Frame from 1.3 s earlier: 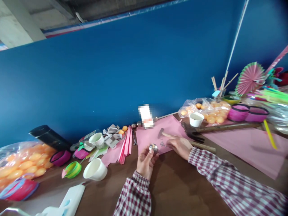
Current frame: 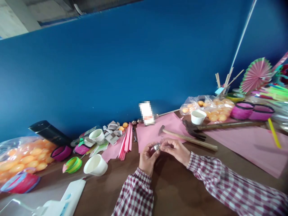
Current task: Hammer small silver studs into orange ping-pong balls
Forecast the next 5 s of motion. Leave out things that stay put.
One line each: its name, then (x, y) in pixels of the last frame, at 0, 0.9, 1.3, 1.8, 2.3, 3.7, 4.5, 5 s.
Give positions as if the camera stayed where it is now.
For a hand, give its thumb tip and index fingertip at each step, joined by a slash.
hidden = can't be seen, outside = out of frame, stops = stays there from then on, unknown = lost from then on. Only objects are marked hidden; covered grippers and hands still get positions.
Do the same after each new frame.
left hand: (159, 151)/(156, 143) (160, 152)/(157, 143) (161, 152)/(158, 143) (161, 153)/(159, 143) (162, 154)/(161, 144) (155, 147)/(156, 144) (151, 146)/(151, 143) (152, 147)/(152, 143)
right hand: (162, 148)/(163, 149) (162, 148)/(163, 150) (162, 149)/(163, 150) (163, 149)/(163, 150) (163, 150)/(166, 148) (162, 150)/(157, 143) (167, 141)/(165, 141) (166, 143)/(167, 145)

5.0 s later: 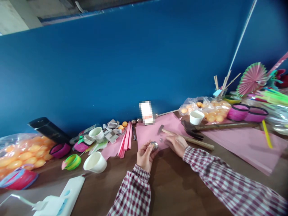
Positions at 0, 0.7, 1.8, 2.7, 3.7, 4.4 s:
right hand: (165, 142)/(166, 143) (165, 140)/(164, 140) (163, 142)/(162, 142) (160, 147)/(161, 147) stops

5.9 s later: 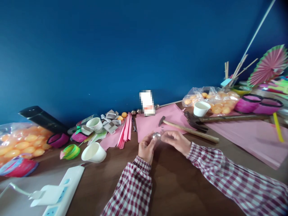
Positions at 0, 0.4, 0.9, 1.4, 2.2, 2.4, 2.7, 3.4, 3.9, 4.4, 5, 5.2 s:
silver-studded ball: (157, 136) (157, 136) (157, 137) (159, 136) (146, 135) stops
small wooden-handled hammer: (188, 130) (188, 130) (188, 130) (188, 130) (190, 129) (188, 129) (180, 137) (179, 139) (183, 135) stops
left hand: (156, 138)/(154, 131) (157, 138)/(156, 132) (158, 139)/(157, 133) (156, 138)/(157, 132) (152, 138)/(145, 130) (149, 137)/(143, 130) (149, 137)/(146, 131) (149, 138)/(147, 130) (151, 139)/(145, 131) (150, 138)/(146, 130) (150, 137)/(144, 129) (150, 136)/(144, 130)
right hand: (162, 138)/(162, 141) (162, 138)/(163, 141) (162, 138)/(164, 140) (163, 137)/(162, 135) (182, 126)/(175, 122) (175, 126)/(171, 122) (169, 135)/(161, 127) (169, 137)/(160, 128) (171, 133)/(164, 123) stops

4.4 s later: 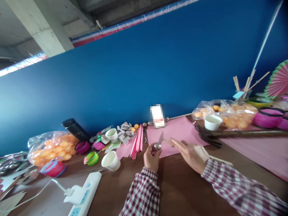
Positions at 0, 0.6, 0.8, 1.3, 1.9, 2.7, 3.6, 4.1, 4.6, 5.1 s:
small wooden-handled hammer: (194, 151) (193, 149) (192, 150) (192, 150) (192, 151) (192, 150) (199, 142) (199, 142) (200, 142) (199, 144)
right hand: (180, 146)/(174, 136) (180, 145)/(174, 136) (179, 146)/(173, 137) (179, 147)/(173, 137) (180, 147)/(172, 138) (179, 148)/(171, 138) (188, 139)/(180, 131) (187, 138)/(182, 134) (187, 138)/(183, 134) (187, 140)/(179, 133)

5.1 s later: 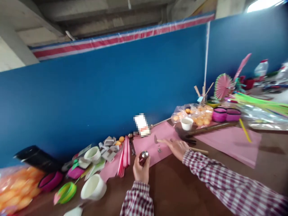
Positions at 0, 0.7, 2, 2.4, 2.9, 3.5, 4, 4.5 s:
small wooden-handled hammer: (179, 145) (170, 152) (169, 153) (171, 150) stops
left hand: (149, 157)/(143, 152) (145, 155)/(145, 153) (142, 156)/(144, 155) (145, 156)/(141, 153) (148, 158)/(140, 153) (149, 158)/(142, 152) (148, 161)/(142, 154) (149, 158)/(143, 153)
right hand: (169, 143)/(163, 138) (165, 150)/(157, 143) (163, 154)/(155, 146) (164, 150)/(157, 142) (164, 151)/(157, 143) (165, 149)/(158, 142) (165, 152)/(156, 145) (165, 152)/(156, 144)

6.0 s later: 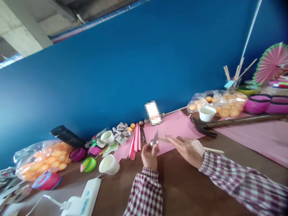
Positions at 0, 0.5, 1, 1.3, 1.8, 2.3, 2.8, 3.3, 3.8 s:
silver-studded ball: (153, 143) (153, 143) (155, 144) (155, 145) (155, 145) (156, 145) (157, 146) (157, 143) (162, 144)
small wooden-handled hammer: (187, 145) (200, 133) (200, 137) (193, 138) (182, 138) stops
left hand: (156, 144)/(153, 143) (154, 143)/(153, 141) (156, 144)/(154, 141) (157, 144)/(155, 141) (157, 145)/(156, 141) (160, 145)/(156, 141) (161, 147)/(156, 142) (159, 145)/(155, 140) (164, 147)/(159, 139)
right hand: (177, 143)/(168, 134) (187, 129)/(178, 123) (186, 130)/(176, 125) (179, 132)/(172, 128) (171, 137)/(168, 134) unknown

